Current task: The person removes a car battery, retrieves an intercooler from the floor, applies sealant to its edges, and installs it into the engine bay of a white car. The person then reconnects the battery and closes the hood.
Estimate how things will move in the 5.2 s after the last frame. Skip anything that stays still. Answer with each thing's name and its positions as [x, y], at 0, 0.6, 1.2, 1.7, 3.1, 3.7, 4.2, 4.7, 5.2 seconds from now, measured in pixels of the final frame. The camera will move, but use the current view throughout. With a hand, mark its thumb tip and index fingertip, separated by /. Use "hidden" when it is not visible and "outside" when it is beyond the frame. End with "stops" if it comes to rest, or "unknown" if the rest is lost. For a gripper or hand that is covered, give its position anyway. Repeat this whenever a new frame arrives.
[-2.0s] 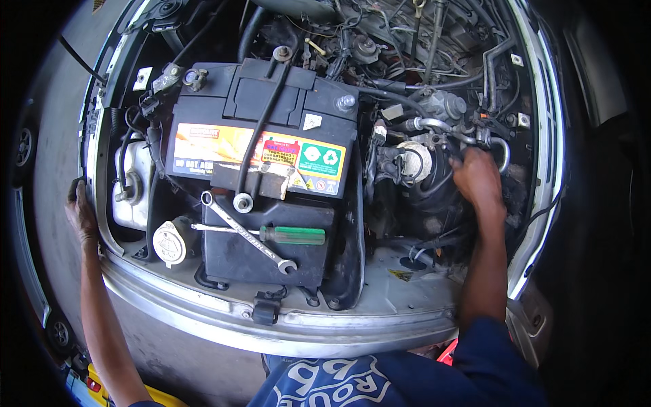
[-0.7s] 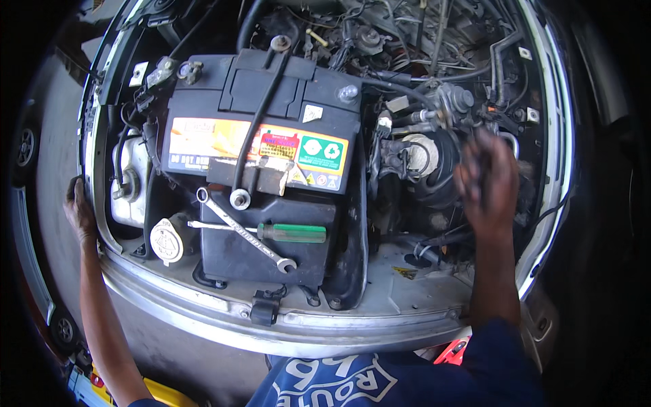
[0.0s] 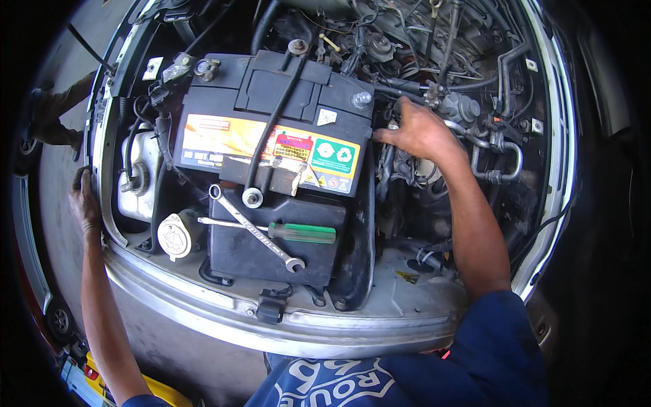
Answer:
white electrical connector: [393, 126] [352, 248] stops
battery cable with metal terminal clamp: [434, 97] [442, 108] [409, 122] [392, 190] [411, 80] [411, 80] [411, 80] [411, 80] hidden
left hand: [85, 171]/[87, 168] [84, 171]/[87, 167] [85, 172]/[88, 168] [86, 171]/[89, 167] [86, 177]/[89, 176] [80, 184]/[82, 181] [81, 177]/[84, 175] [89, 165]/[89, 160] [97, 151]/[100, 145]
right hand: [381, 136]/[406, 103] [429, 151]/[432, 123] [405, 141]/[414, 105] [396, 200]/[392, 177] outside [467, 6]/outside outside [438, 83]/[424, 66] [411, 273]/[412, 240]

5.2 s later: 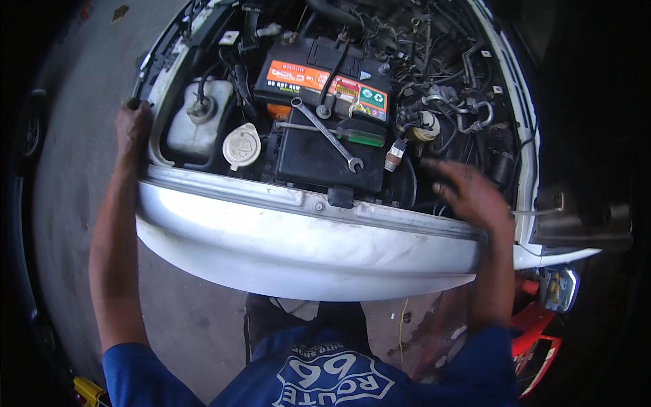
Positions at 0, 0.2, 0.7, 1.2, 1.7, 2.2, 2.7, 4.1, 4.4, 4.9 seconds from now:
left hand: [144, 103]/[143, 105] [147, 101]/[146, 100] [152, 92]/[149, 92] [140, 178]/[129, 159] [322, 361]/[325, 355] [292, 330]/[290, 321] [385, 291]/[380, 290] [502, 270]/[501, 270] [504, 274]/[502, 274] [529, 259]/[528, 258]
right hand: [439, 184]/[433, 158] [439, 209]/[441, 198] [441, 197]/[455, 194] [367, 288]/[380, 273] [286, 399]/[285, 398] [295, 391]/[295, 388] [365, 378]/[362, 377] [479, 325]/[477, 325] [508, 312]/[508, 310] [509, 307]/[506, 307]

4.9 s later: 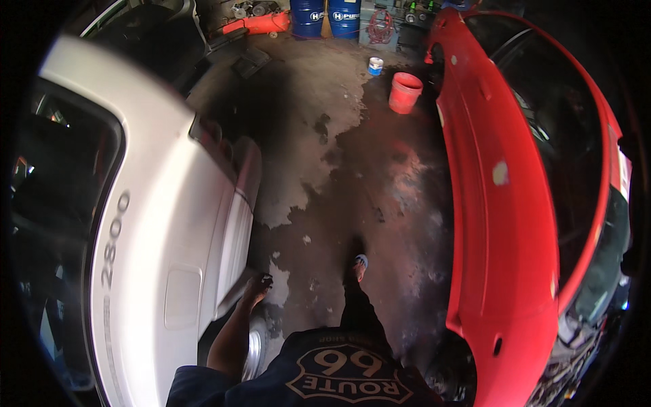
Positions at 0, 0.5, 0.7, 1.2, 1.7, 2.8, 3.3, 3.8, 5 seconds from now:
silver intercooler with black hose: [250, 63] [250, 63] [250, 63] [250, 63] [250, 63] [250, 63] [250, 63] [256, 58] [261, 40]
left hand: [269, 283]/[270, 280] [292, 253]/[292, 260] [289, 207]/[287, 215] [264, 105]/[264, 108] [279, 94]/[277, 99] [270, 45]/[272, 47] [296, 21]/[298, 22] [298, 12]/[301, 12] [312, 24]/[312, 25]
right hand: [397, 360]/[395, 360] [402, 154]/[400, 155] [388, 121]/[387, 122] [359, 110]/[358, 112] [326, 39]/[324, 41] [260, 20]/[261, 21] [244, 50]/[245, 51] [248, 55]/[249, 57] [255, 39]/[254, 42]

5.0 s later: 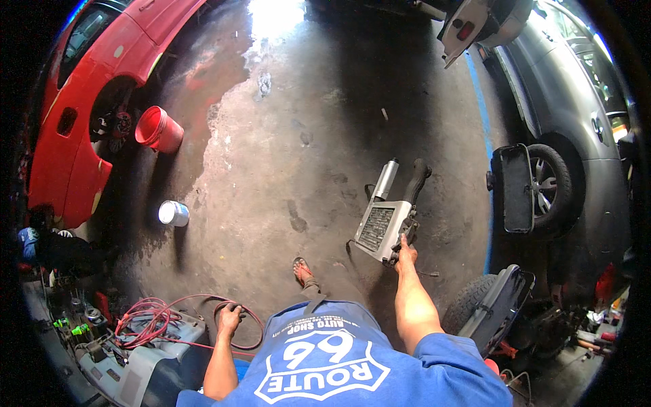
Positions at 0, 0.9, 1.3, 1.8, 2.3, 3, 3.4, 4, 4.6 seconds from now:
silver intercooler with black hose: [379, 226] [380, 206] [397, 189] [399, 155] [414, 139] [426, 165] [419, 150] [393, 92] [370, 42]
small white spray bottle: [384, 114] [384, 114] [384, 114] [384, 114] [384, 114] [384, 114] [377, 116] outside outside
left hand: [240, 308]/[241, 306] [263, 191]/[263, 193] [266, 189]/[265, 193] [261, 126]/[263, 130] [275, 117]/[272, 120] [371, 122]/[373, 122] [371, 125]/[371, 123] outside/[339, 2] outside
right hand: [401, 234]/[406, 246] [400, 235]/[393, 250] [432, 203]/[424, 219] [423, 171]/[420, 184] [441, 159]/[439, 169] [459, 187]/[466, 197] [458, 158]/[459, 166] [395, 109]/[399, 124] [384, 59]/[388, 72]

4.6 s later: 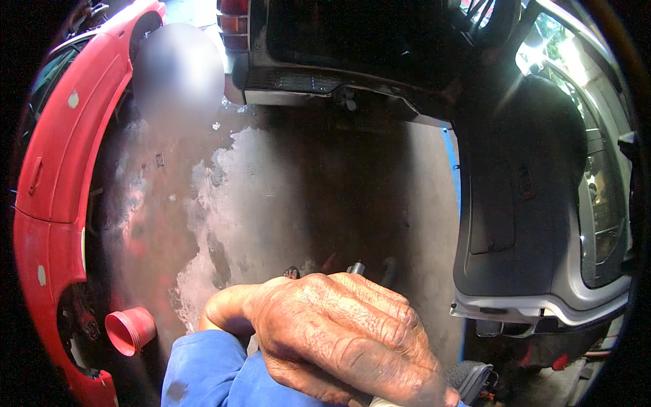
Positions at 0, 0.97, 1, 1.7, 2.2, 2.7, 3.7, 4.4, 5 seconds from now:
silver intercooler with black hose: [364, 277] [426, 204] [425, 204] [423, 190] [449, 114] stops
small white spray bottle: [382, 402] [390, 136] [391, 137] [397, 132] [407, 168] [416, 148] [428, 131] [422, 134] [420, 148]
clear plastic bottle cap: hidden [387, 127] [387, 128] [393, 126] [414, 175] [420, 151] [436, 137] [429, 139] [425, 156]
left hand: [340, 405]/[412, 382] [385, 145]/[389, 138] [386, 146]/[388, 138] [393, 137]/[392, 138] [403, 171]/[407, 156] [407, 158]/[404, 150] [418, 135]/[410, 142] [416, 136]/[410, 140] [407, 161]/[406, 150]
right hand: [383, 318]/[386, 324] [410, 257]/[410, 267] [409, 258]/[409, 267] [407, 261]/[405, 267] [413, 187]/[410, 187] [411, 145]/[413, 152] [433, 132]/[429, 127] [424, 146]/[423, 140] [418, 157]/[415, 157]

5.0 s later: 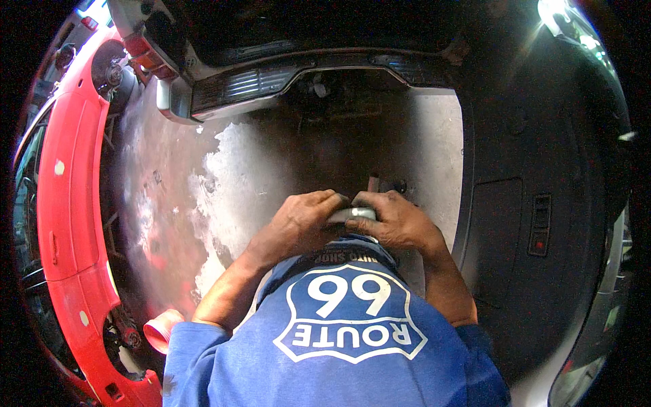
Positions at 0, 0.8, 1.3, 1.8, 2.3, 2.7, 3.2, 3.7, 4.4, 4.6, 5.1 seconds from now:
small white spray bottle: [352, 215] [336, 250] [368, 380] [327, 172] [298, 166] [275, 176] [343, 363] [277, 172] [312, 187] [314, 197] [338, 194]
clear plastic bottle cap: [369, 214] [434, 244] [393, 215] [393, 217] [390, 214] [387, 211] [382, 210] [384, 209] [356, 168] [350, 184] [348, 192]
left hand: [340, 227]/[340, 208] [331, 272]/[339, 243] [369, 366]/[394, 348] [318, 169]/[338, 150] [285, 169]/[302, 154] [262, 178]/[280, 160] [353, 336]/[348, 317] [280, 184]/[288, 148] [307, 200]/[313, 180] [316, 206]/[320, 190] [321, 171]/[322, 176]
right hand: [350, 227]/[358, 210] [414, 256]/[416, 241] [378, 229]/[388, 218] [379, 222]/[389, 214] [378, 219]/[387, 209] [375, 215]/[384, 204] [370, 214]/[381, 203] [374, 213]/[384, 204] [347, 183]/[346, 157] [343, 196]/[340, 175] [333, 203]/[331, 183]

